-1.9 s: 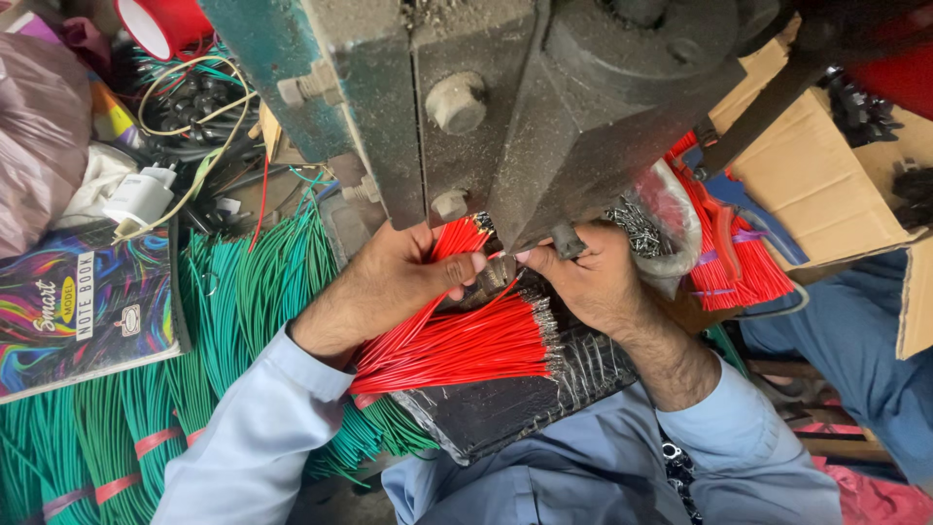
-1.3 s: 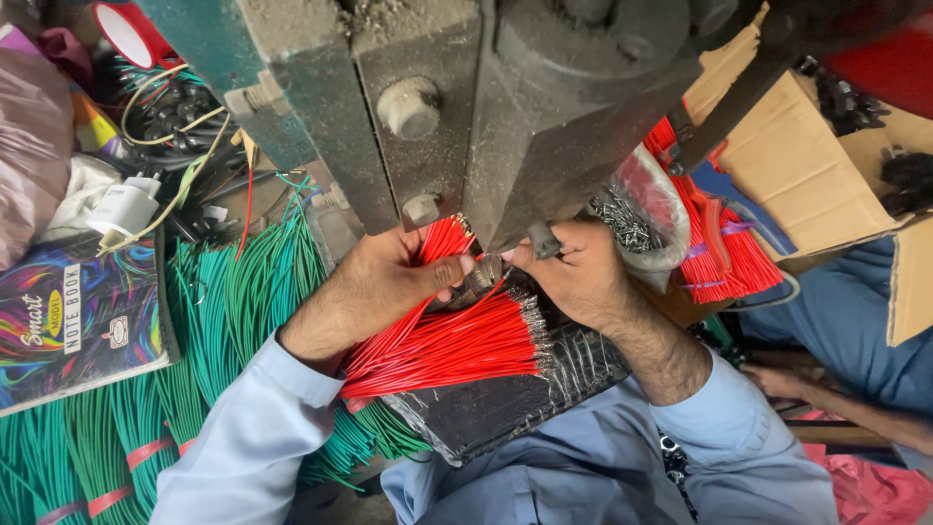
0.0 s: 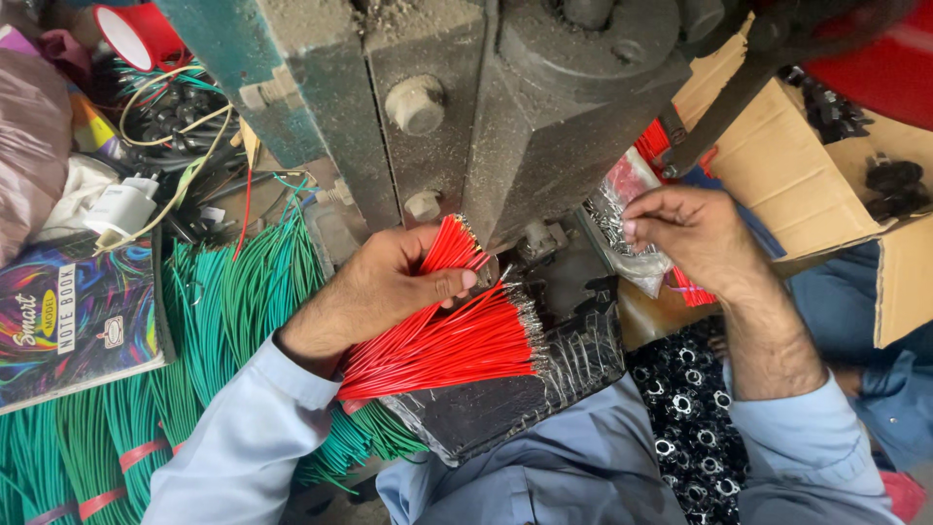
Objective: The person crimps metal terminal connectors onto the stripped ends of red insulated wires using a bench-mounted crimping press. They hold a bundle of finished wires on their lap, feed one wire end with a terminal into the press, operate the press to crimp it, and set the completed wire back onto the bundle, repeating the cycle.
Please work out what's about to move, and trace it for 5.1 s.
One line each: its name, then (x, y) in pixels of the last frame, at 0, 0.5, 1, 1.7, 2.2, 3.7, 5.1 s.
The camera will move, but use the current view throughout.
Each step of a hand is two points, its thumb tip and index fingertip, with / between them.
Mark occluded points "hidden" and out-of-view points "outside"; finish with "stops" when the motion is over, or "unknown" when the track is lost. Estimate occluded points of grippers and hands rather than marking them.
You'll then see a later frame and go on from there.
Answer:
left hand: (469, 282)/(474, 276) (466, 280)/(474, 278) (461, 271)/(465, 274) (454, 272)/(452, 279) (469, 287)/(480, 277) (458, 272)/(454, 282) (470, 284)/(478, 283)
right hand: (627, 225)/(620, 212) (566, 310)/(562, 299) (533, 259)/(521, 254) (508, 259)/(512, 257) (562, 300)/(558, 282) (517, 256)/(516, 253) (580, 282)/(568, 268)

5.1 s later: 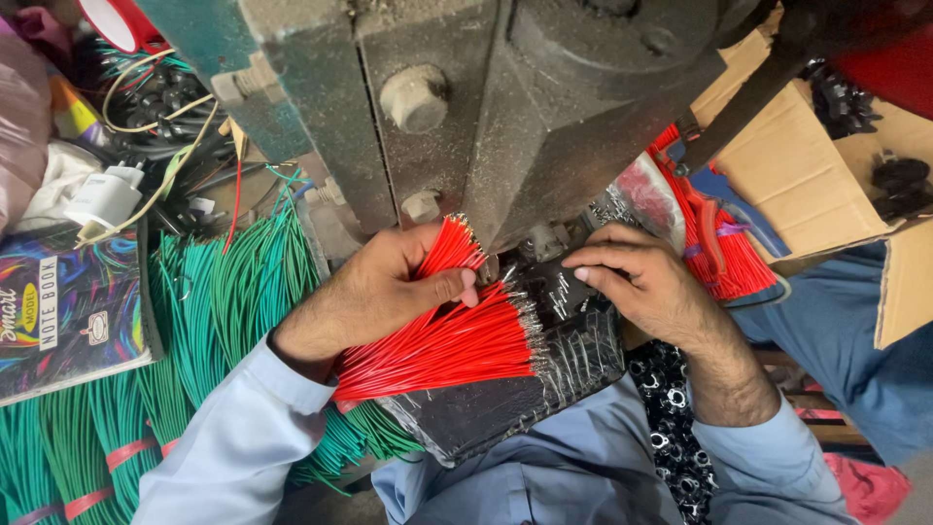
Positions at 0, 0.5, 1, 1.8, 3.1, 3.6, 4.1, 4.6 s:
left hand: (468, 280)/(476, 279) (462, 268)/(466, 270) (462, 263)/(467, 264) (462, 269)/(475, 261) (457, 262)/(469, 260) (462, 269)/(472, 264) (467, 270)/(473, 260) (463, 263)/(473, 255)
right hand: (580, 278)/(568, 263) (565, 259)/(562, 247) (514, 256)/(519, 253) (569, 287)/(561, 268) (509, 254)/(520, 258) (518, 269)/(511, 256) (569, 290)/(564, 278) (530, 252)/(523, 241)

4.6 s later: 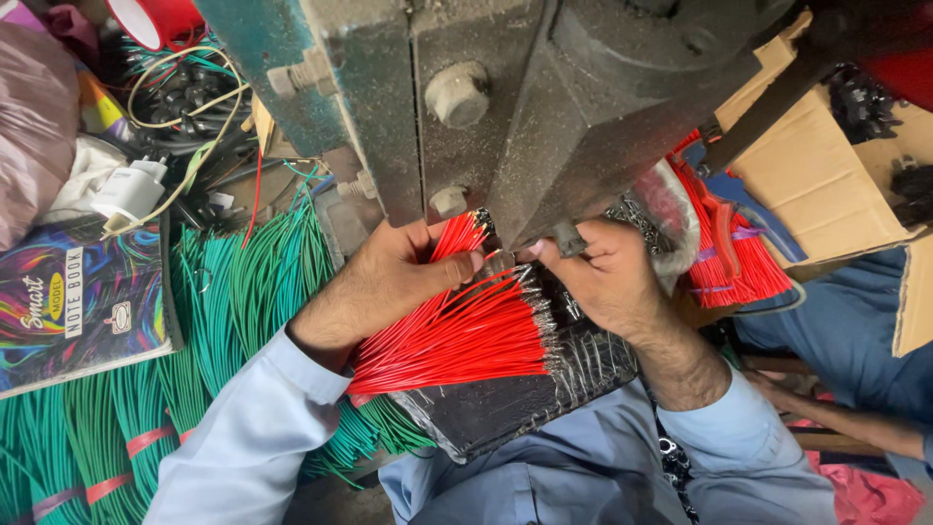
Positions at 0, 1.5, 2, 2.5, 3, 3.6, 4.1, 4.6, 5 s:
right hand: (542, 252)/(535, 242) (529, 248)/(528, 232) (521, 247)/(521, 235) (519, 244)/(525, 238) (576, 274)/(569, 263) (576, 282)/(576, 273) (532, 250)/(532, 243) (520, 253)/(528, 251) (573, 312)/(564, 290)

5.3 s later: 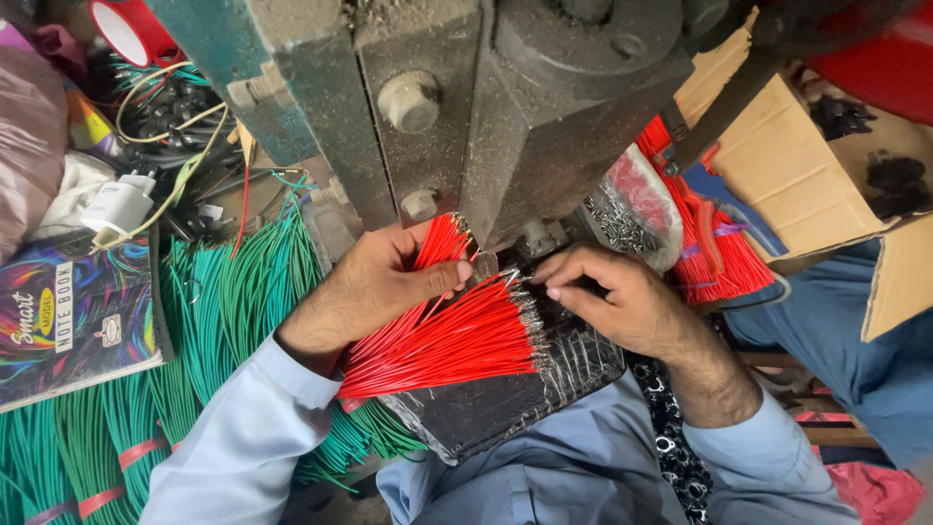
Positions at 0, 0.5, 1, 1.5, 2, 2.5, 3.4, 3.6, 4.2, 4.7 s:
right hand: (556, 296)/(554, 287) (524, 251)/(522, 247) (512, 256)/(521, 253) (528, 275)/(523, 264) (561, 277)/(549, 263) (522, 256)/(519, 250) (593, 296)/(577, 281) (582, 291)/(579, 285) (513, 257)/(524, 258) (508, 257)/(517, 257)

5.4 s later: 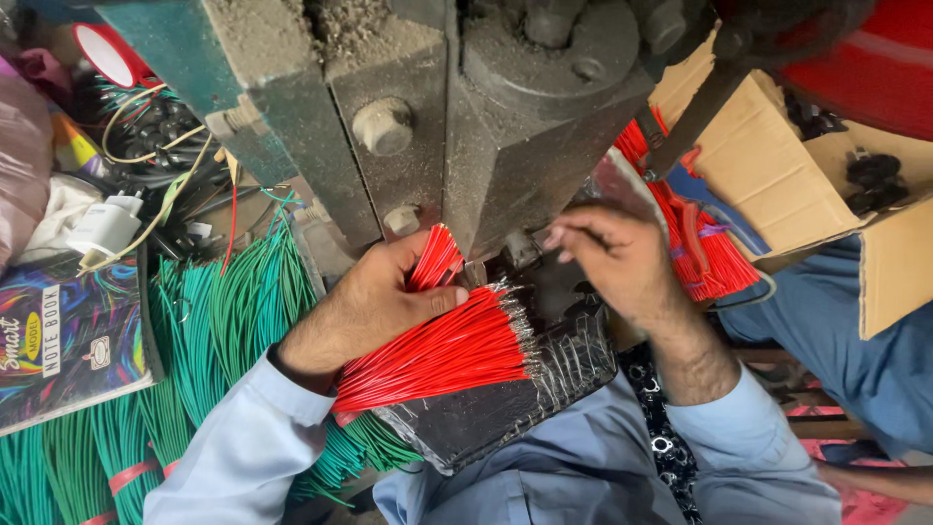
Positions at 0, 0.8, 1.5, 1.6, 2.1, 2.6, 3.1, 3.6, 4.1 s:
left hand: (464, 294)/(464, 273) (460, 293)/(462, 271) (440, 268)/(456, 267) (449, 278)/(458, 275) (452, 276)/(461, 272) (453, 273)/(458, 276) (464, 286)/(469, 279) (455, 275)/(461, 274) (453, 273)/(458, 274)
right hand: (560, 234)/(551, 224) (613, 211)/(606, 206) (589, 274)/(580, 262) (582, 290)/(581, 271) (551, 252)/(542, 241) (503, 265)/(510, 267) (530, 281)/(523, 277) (537, 272)/(533, 266) (503, 264)/(512, 262)

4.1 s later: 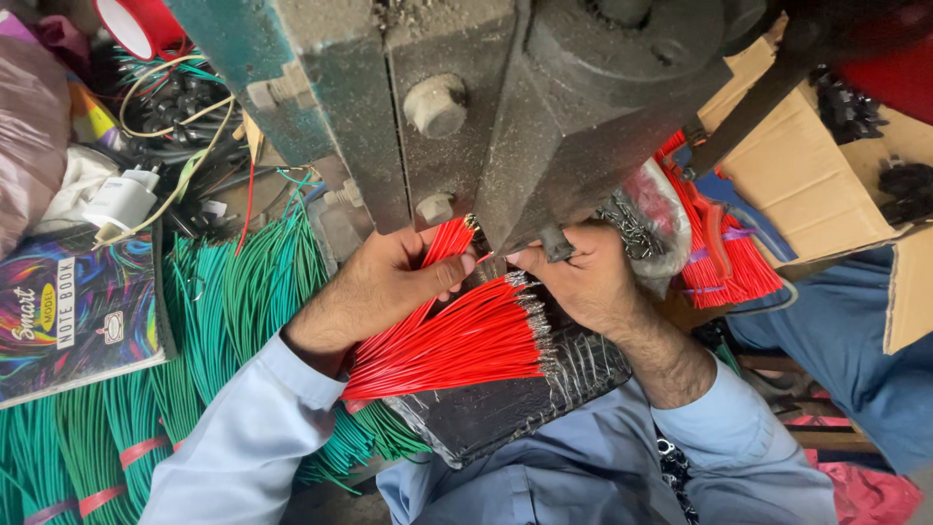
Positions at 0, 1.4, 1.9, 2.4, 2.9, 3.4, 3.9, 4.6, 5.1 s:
right hand: (517, 258)/(526, 257) (528, 258)/(522, 246) (515, 256)/(518, 257) (576, 295)/(572, 282) (575, 290)/(575, 279) (578, 283)/(582, 272) (566, 238)/(556, 230) (529, 247)/(539, 252) (519, 253)/(515, 247)

